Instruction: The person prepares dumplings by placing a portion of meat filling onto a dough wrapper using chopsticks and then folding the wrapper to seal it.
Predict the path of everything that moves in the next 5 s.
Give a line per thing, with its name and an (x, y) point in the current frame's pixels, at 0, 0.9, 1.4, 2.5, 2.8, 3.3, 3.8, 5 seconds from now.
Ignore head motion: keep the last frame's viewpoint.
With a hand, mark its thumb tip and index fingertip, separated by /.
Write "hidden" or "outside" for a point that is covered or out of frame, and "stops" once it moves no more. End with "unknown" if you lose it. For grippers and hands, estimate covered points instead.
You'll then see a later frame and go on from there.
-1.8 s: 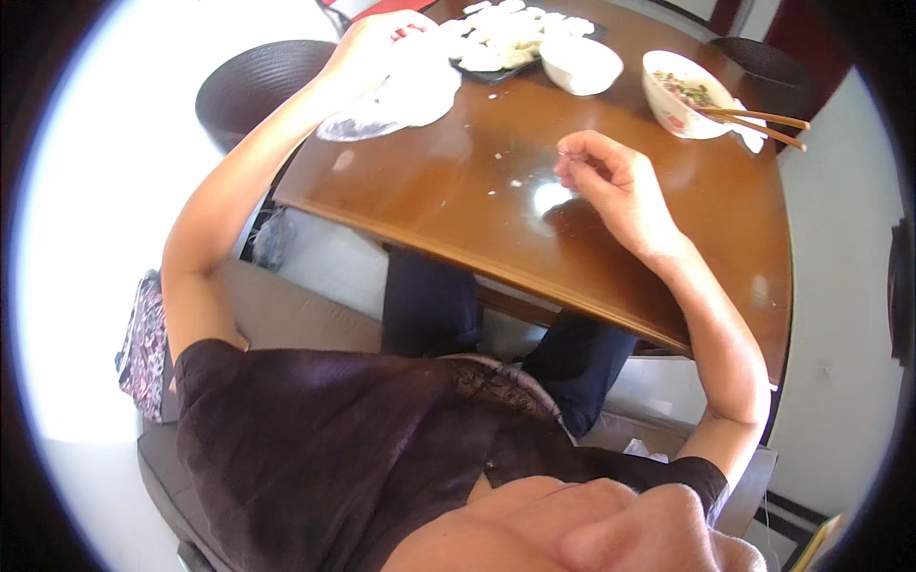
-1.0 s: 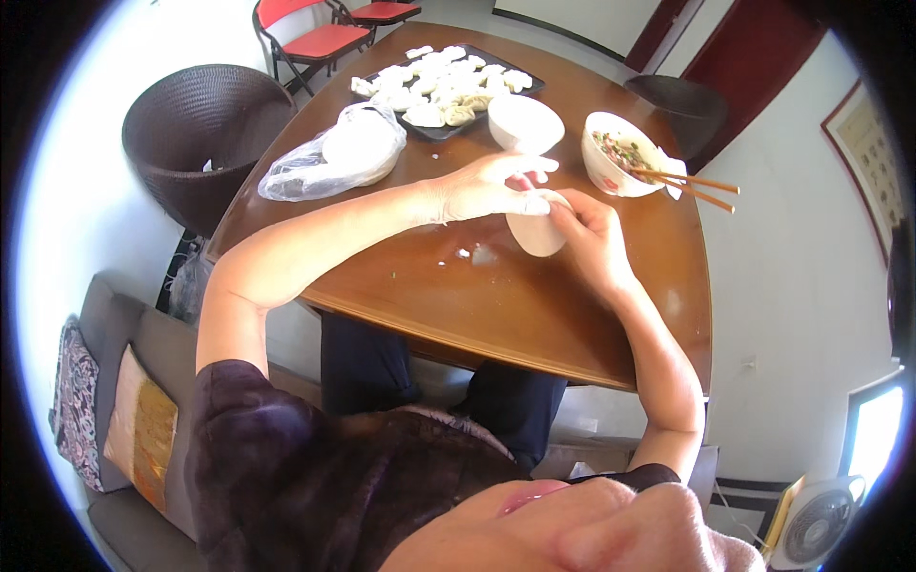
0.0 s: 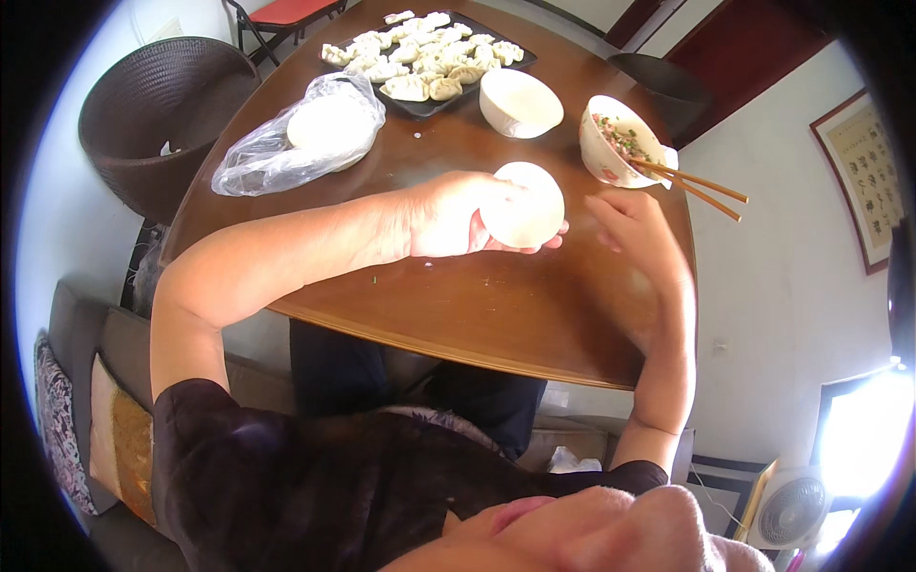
round dough wrapper: (522, 204) (514, 212) (516, 223) (531, 258) (532, 258) (532, 265) (531, 263) (530, 246)
pair of wooden chopsticks: (688, 183) (691, 179) (709, 179) (686, 173) (697, 169) (679, 169) (690, 168) (694, 168)
left hand: (530, 194)/(554, 204) (520, 200)/(544, 212) (521, 204)/(538, 216) (519, 227)/(551, 251) (522, 229)/(554, 253) (524, 231)/(546, 248) (519, 234)/(544, 243) (512, 218)/(543, 231)
right hand: (594, 205)/(593, 222) (676, 162)/(673, 156) (716, 162)/(709, 151) (684, 156)/(675, 146) (694, 156)/(687, 144) (671, 157)/(667, 147) (685, 155)/(680, 144) (691, 155)/(687, 145)

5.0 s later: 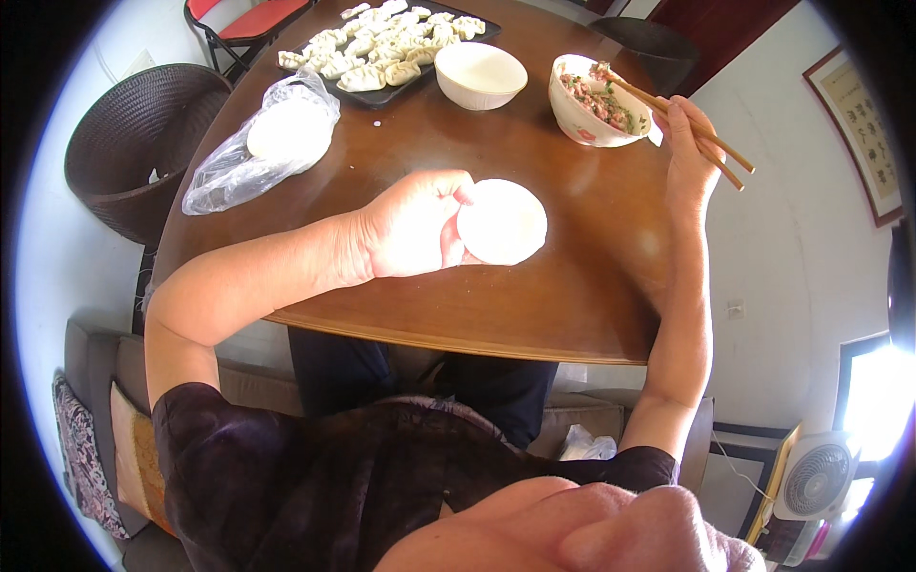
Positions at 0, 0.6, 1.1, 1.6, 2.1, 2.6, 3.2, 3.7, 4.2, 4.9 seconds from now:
round dough wrapper: (502, 222) (482, 159) (487, 162) (481, 166) (483, 166) (485, 168) (487, 166) (487, 171) stops
pair of wooden chopsticks: (678, 120) (688, 113) (591, 140) (581, 146) (585, 144) (589, 143) (587, 146) (574, 155) (594, 147) (707, 125)
portion of meat filling: (601, 71) (590, 49) (486, 154) (482, 167) (482, 169) (482, 171) (484, 169) (484, 173) stops
left hand: (478, 194)/(516, 204) (456, 132)/(501, 148) (453, 136)/(507, 152) (453, 146)/(457, 155) (452, 160)/(457, 163) (455, 157)/(456, 165) (450, 163)/(446, 160) (452, 161)/(449, 166) (455, 161)/(457, 163) (465, 202)/(462, 187)
right hand: (675, 108)/(671, 99) (707, 111)/(698, 97) (643, 124)/(621, 116) (625, 124)/(605, 122) (632, 118)/(613, 116) (635, 119)/(614, 114) (633, 115)/(614, 107) (622, 122)/(604, 112) (644, 118)/(626, 107) (704, 113)/(703, 104)

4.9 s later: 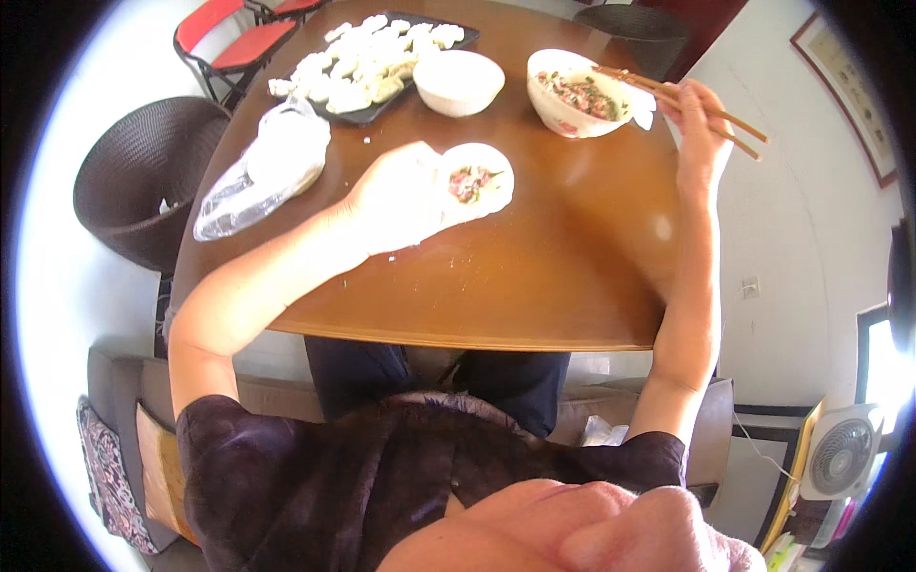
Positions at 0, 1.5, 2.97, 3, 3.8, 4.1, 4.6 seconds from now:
round dough wrapper: (475, 180) (469, 182) (463, 168) (452, 170) (480, 179) (479, 210) (494, 206)
pair of wooden chopsticks: (683, 102) (661, 103) (684, 108) (671, 106) (660, 118) stops
portion of meat filling: (471, 183) (468, 185) (460, 171) (449, 172) (478, 180) (474, 214) (474, 212)
left hand: (456, 207)/(451, 193) (437, 160)/(436, 180) (435, 144)/(443, 156) (433, 144)/(438, 156) (445, 138)/(508, 148) (473, 189)/(493, 137) (491, 226)/(500, 214)
right hand: (685, 90)/(683, 82) (660, 88)/(657, 78) (684, 91)/(676, 83) (674, 91)/(667, 85) (539, 116)/(462, 140) (525, 137)/(436, 159) (538, 137)/(452, 160)

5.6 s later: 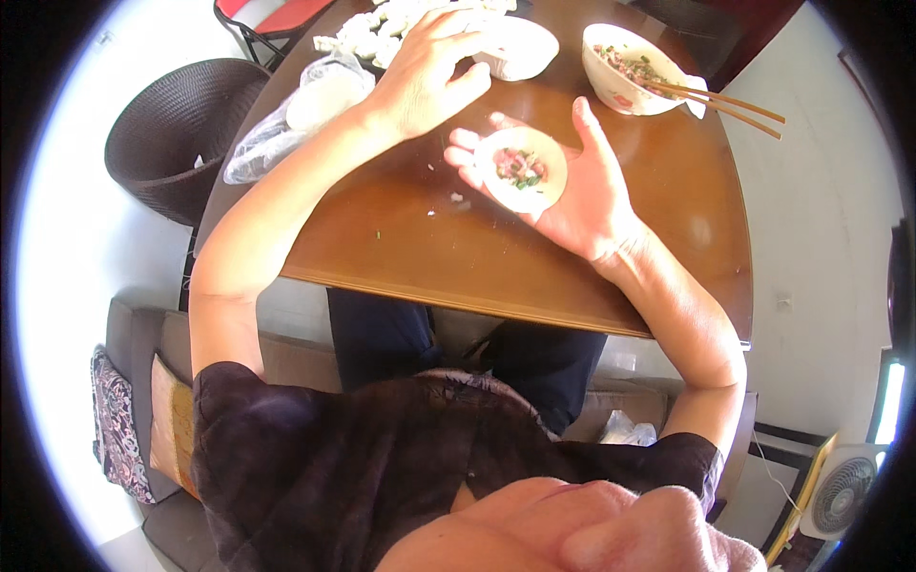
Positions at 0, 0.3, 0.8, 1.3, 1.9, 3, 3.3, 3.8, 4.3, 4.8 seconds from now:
round dough wrapper: (521, 169) (526, 164) (530, 166) (536, 171) (549, 166) (539, 157) (539, 158) (541, 154) (542, 154) (550, 155)
portion of meat filling: (520, 169) (525, 164) (526, 164) (526, 159) hidden (536, 154) (538, 157) (539, 152) stops
left hand: (490, 67)/(517, 46) (524, 49)/(517, 27) (535, 122)/(547, 88) (539, 187)/(547, 118) (559, 218)/(560, 152) (507, 47)/(508, 32) (522, 41)/(519, 35) (503, 146)/(525, 105) (490, 170)/(518, 121) (500, 198)/(519, 164)
right hand: (581, 101)/(486, 117) (587, 97)/(495, 111) (592, 99)/(497, 119) (592, 99)/(499, 121) (601, 99)/(508, 111) (600, 93)/(507, 105) (603, 92)/(506, 108) (604, 92)/(510, 108) (602, 91)/(509, 109) (609, 96)/(518, 106)

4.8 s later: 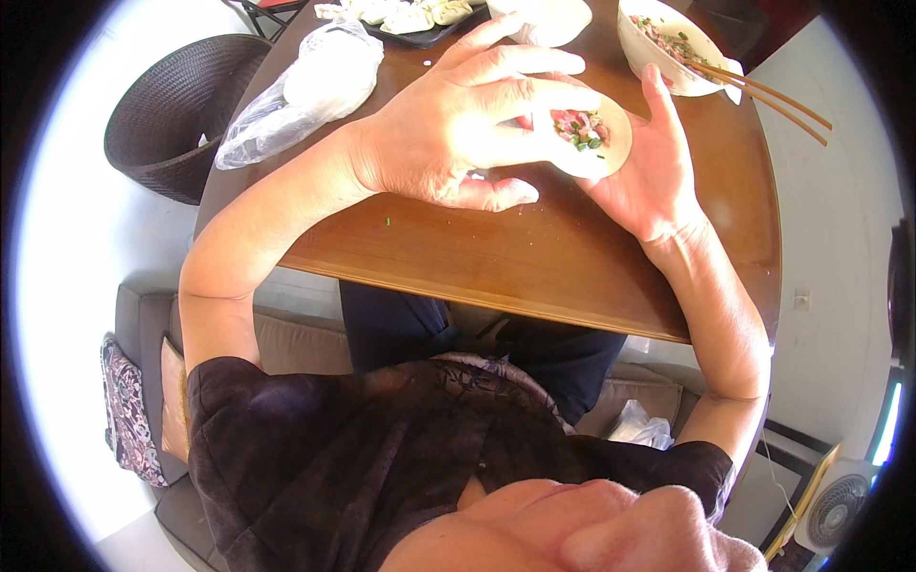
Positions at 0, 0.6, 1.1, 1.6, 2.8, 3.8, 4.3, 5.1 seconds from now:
round dough wrapper: (587, 134) (584, 142) (569, 144) (562, 145) (545, 115) (559, 91) (564, 89) (534, 75)
left hand: (531, 183)/(555, 145) (558, 162)/(557, 155) (553, 127)/(543, 113) (552, 131)/(550, 106) (535, 101)/(530, 82) (537, 92)/(535, 90) (532, 92)/(529, 80) (521, 58)/(527, 62)
right hand: (654, 74)/(552, 77) (646, 72)/(541, 80) (630, 70)/(507, 99) (595, 154)/(506, 99) (541, 135)/(535, 103) (593, 96)/(573, 88) (585, 97)/(574, 95) (571, 109)/(589, 60)

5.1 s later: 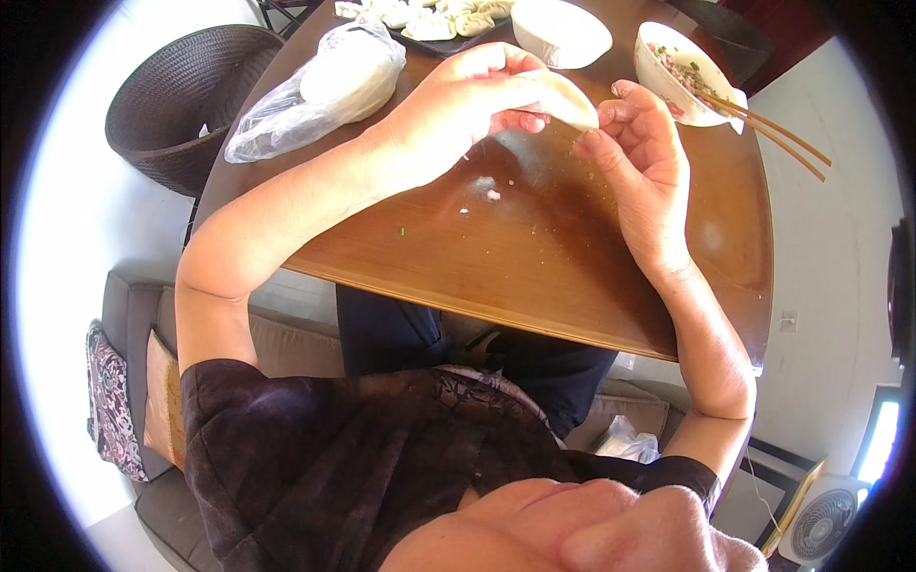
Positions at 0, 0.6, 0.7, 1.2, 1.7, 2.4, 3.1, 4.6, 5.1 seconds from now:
round dough wrapper: (558, 99) (552, 122) (553, 123) (553, 129) (557, 130) (557, 135) (556, 141) (571, 145) (571, 150)
left hand: (550, 82)/(552, 85) (560, 132)/(562, 124) (556, 132)/(559, 124) (556, 148)/(560, 129) (557, 131)/(560, 123) (557, 136)/(565, 126) (559, 147)/(567, 135) (565, 140)/(576, 131) (567, 146)/(575, 136)
right hand: (590, 135)/(610, 87) (589, 143)/(607, 91) (588, 143)/(607, 93) (583, 152)/(615, 92) stops

